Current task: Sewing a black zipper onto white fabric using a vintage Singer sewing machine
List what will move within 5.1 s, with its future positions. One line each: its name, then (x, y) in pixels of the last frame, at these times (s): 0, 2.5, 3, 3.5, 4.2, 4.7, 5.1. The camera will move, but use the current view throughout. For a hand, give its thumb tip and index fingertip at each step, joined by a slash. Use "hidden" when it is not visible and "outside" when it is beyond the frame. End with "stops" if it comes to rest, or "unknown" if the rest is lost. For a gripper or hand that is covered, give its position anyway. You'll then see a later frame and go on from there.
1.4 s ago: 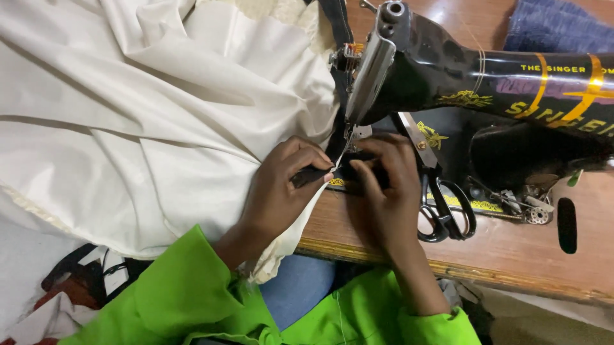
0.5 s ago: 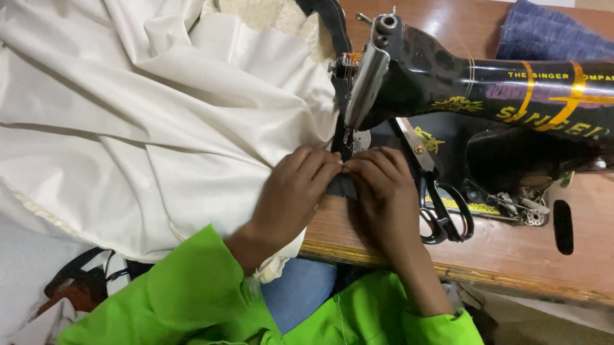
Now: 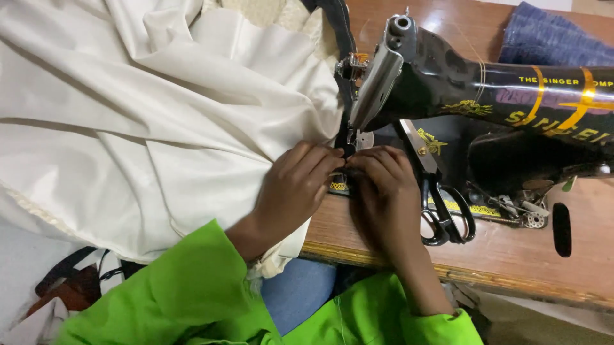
white fabric with black zipper: (173, 127) (172, 116) (170, 115) (174, 111) (157, 107) (155, 114) (114, 129)
black-handled tailor's scissors: (432, 177) (432, 177) (432, 177) (432, 177) (432, 177) (426, 181) (439, 209)
left hand: (333, 171)/(342, 163) (326, 153)/(342, 136) (321, 153)/(345, 136) (320, 158)/(343, 149) (328, 143)/(341, 128) (321, 120)/(334, 100) (264, 149)/(271, 127)

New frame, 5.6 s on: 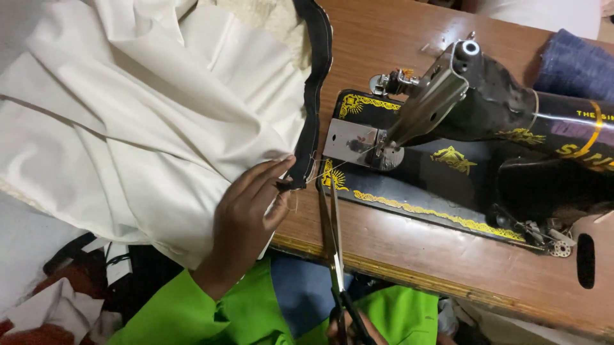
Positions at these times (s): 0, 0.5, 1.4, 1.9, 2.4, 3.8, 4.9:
white fabric with black zipper: (168, 125) (160, 131) (27, 224) (69, 253) (107, 324) (186, 159) (182, 130)
black-handled tailor's scissors: (337, 283) (403, 287) (481, 229) stops
left hand: (284, 186)/(291, 181) (264, 241)/(272, 219) outside outside (306, 199)/(309, 197) (307, 243)/(306, 229) (285, 178)/(282, 169)
right hand: (353, 331)/(332, 314) (390, 336)/(388, 317) (153, 337)/(83, 322) unknown

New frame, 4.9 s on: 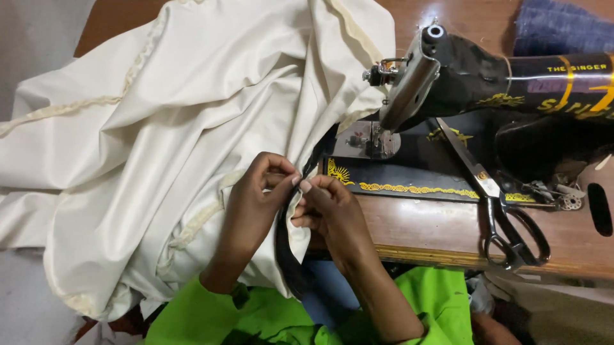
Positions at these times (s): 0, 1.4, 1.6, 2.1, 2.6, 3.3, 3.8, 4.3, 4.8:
white fabric with black zipper: (197, 149) (220, 148) (220, 150) (213, 154) (216, 155) (234, 120) (255, 116) (277, 117) (268, 123)
left hand: (296, 175)/(291, 168) (335, 190)/(326, 172) (333, 191)/(329, 173) (332, 196)/(328, 174) (335, 193)/(328, 175) (334, 199)/(351, 182) (343, 184)/(340, 182) (352, 167)/(351, 170) (355, 174)/(354, 173)
right hand: (305, 185)/(306, 186) (334, 191)/(331, 189) (338, 189)/(332, 189) (337, 195)/(331, 193) (338, 193)/(329, 193) (346, 205)/(349, 207) (348, 203)/(351, 204) (355, 202)/(362, 205) (355, 204)/(361, 202)

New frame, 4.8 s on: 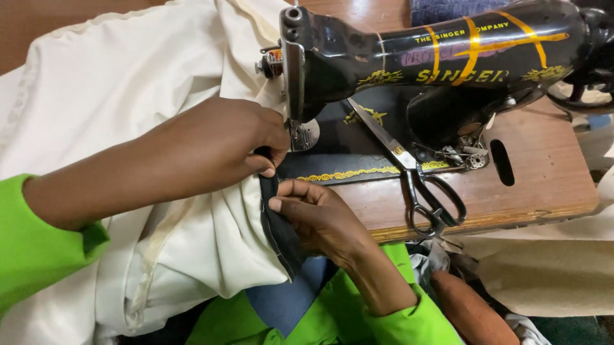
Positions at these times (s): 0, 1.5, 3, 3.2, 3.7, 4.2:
white fabric with black zipper: (149, 134) (139, 153) (173, 145) (187, 129) (191, 126) (177, 137)
left hand: (264, 171)/(262, 170) (281, 138)/(273, 129) (282, 123)/(273, 118) (290, 119)/(278, 112) (289, 111)/(280, 111) (297, 109)/(287, 108)
right hand: (272, 202)/(279, 198) (299, 164)/(287, 154) (317, 153)/(302, 142) (319, 145)/(305, 140) stops

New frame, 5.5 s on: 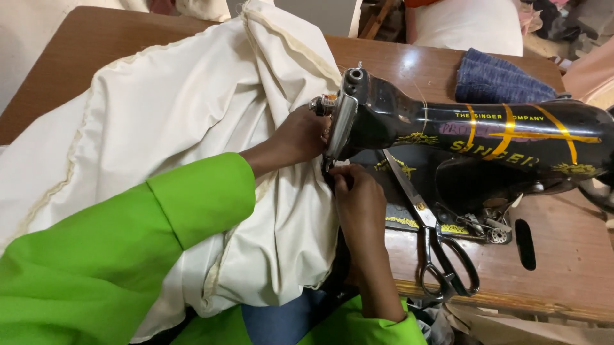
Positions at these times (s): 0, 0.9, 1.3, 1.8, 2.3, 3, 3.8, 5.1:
white fabric with black zipper: (192, 144) (180, 158) (179, 155) (182, 155) (192, 163) (176, 167) (176, 175) (191, 162)
left hand: (331, 134)/(328, 135) (306, 192)/(331, 182) (307, 181)/(319, 178) (308, 181)/(322, 177) (328, 228)/(325, 199) (309, 209)/(314, 193) (311, 195)/(306, 196) (332, 186)/(332, 183)
right hand: (339, 179)/(330, 173) (321, 231)/(320, 223) (320, 216)/(324, 199) (317, 208)/(319, 207) (322, 226)/(320, 213) (320, 217)/(321, 216) (307, 229)/(298, 209) (333, 183)/(338, 179)

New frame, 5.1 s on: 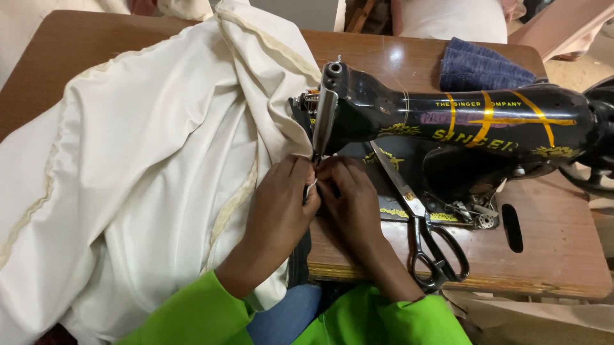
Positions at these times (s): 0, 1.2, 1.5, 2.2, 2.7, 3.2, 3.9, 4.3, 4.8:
white fabric with black zipper: (163, 168) (161, 169) (159, 165) (152, 166) (150, 175) (153, 174) (151, 169) (152, 166) (156, 162)
left hand: (310, 183)/(309, 180) (312, 172)/(318, 162) (309, 175)/(313, 163) (329, 230)/(310, 170) (307, 193)/(314, 158) (315, 219)/(307, 177) (316, 209)/(307, 168) (316, 203)/(307, 164) (318, 202)/(308, 165)
right hand: (312, 180)/(316, 176) (317, 175)/(318, 169) (322, 173)/(313, 168) (323, 179)/(313, 168) (322, 178)/(320, 171) (320, 189)/(311, 185) (316, 188)/(312, 177) (334, 193)/(331, 178) (500, 191)/(471, 203)

